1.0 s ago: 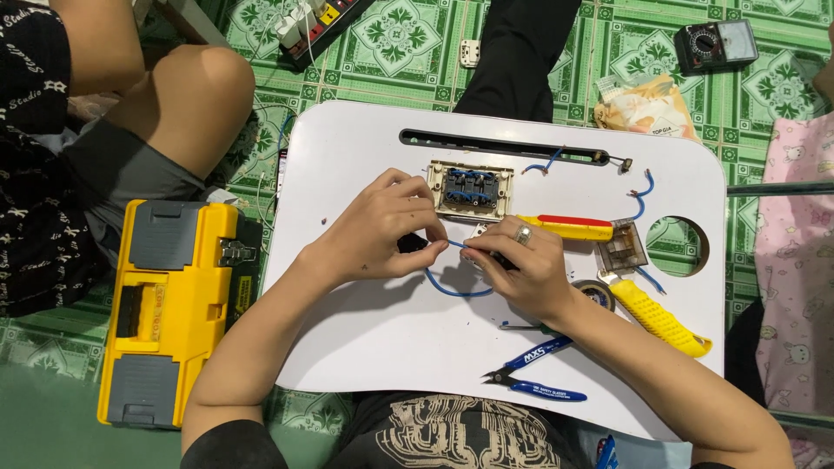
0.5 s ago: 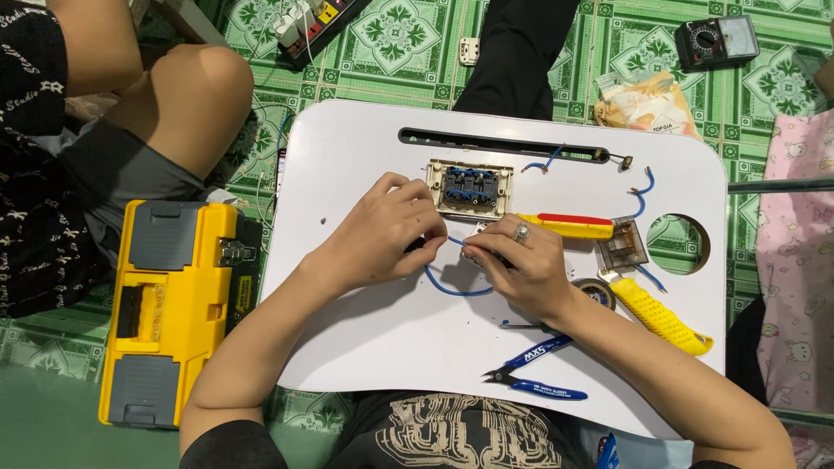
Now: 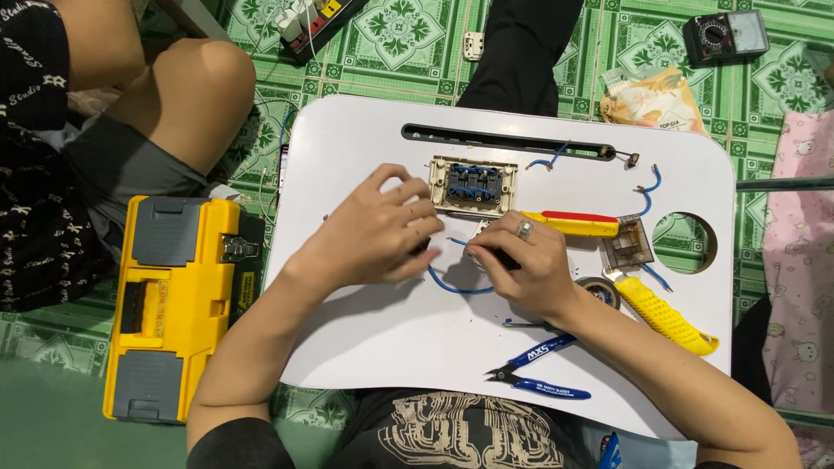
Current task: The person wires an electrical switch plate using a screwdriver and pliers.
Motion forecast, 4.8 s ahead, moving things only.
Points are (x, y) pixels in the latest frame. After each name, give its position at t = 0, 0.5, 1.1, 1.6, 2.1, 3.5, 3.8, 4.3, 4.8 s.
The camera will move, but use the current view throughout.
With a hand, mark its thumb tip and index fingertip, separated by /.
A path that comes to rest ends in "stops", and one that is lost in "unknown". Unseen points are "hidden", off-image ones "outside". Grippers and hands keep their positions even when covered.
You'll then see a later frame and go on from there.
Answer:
yellow and red screwdriver: (568, 223) (568, 223) (568, 223) (568, 223) (568, 223) (574, 210) (440, 219) (431, 223) (429, 240)
left hand: (440, 251)/(429, 232) (406, 270)/(425, 228) (411, 269)/(424, 235) (412, 266)/(432, 228) (411, 264)/(431, 223) (434, 273)/(439, 229) (422, 259)/(445, 221) (423, 262)/(449, 219) (433, 263)/(439, 224)
right hand: (468, 244)/(468, 247) (462, 254)/(461, 256) (465, 252)/(460, 251) (467, 250)/(462, 251) (467, 253)/(459, 247) (532, 241)/(595, 127) (432, 236)/(408, 184) (424, 235)/(405, 182) (400, 257)/(402, 206)

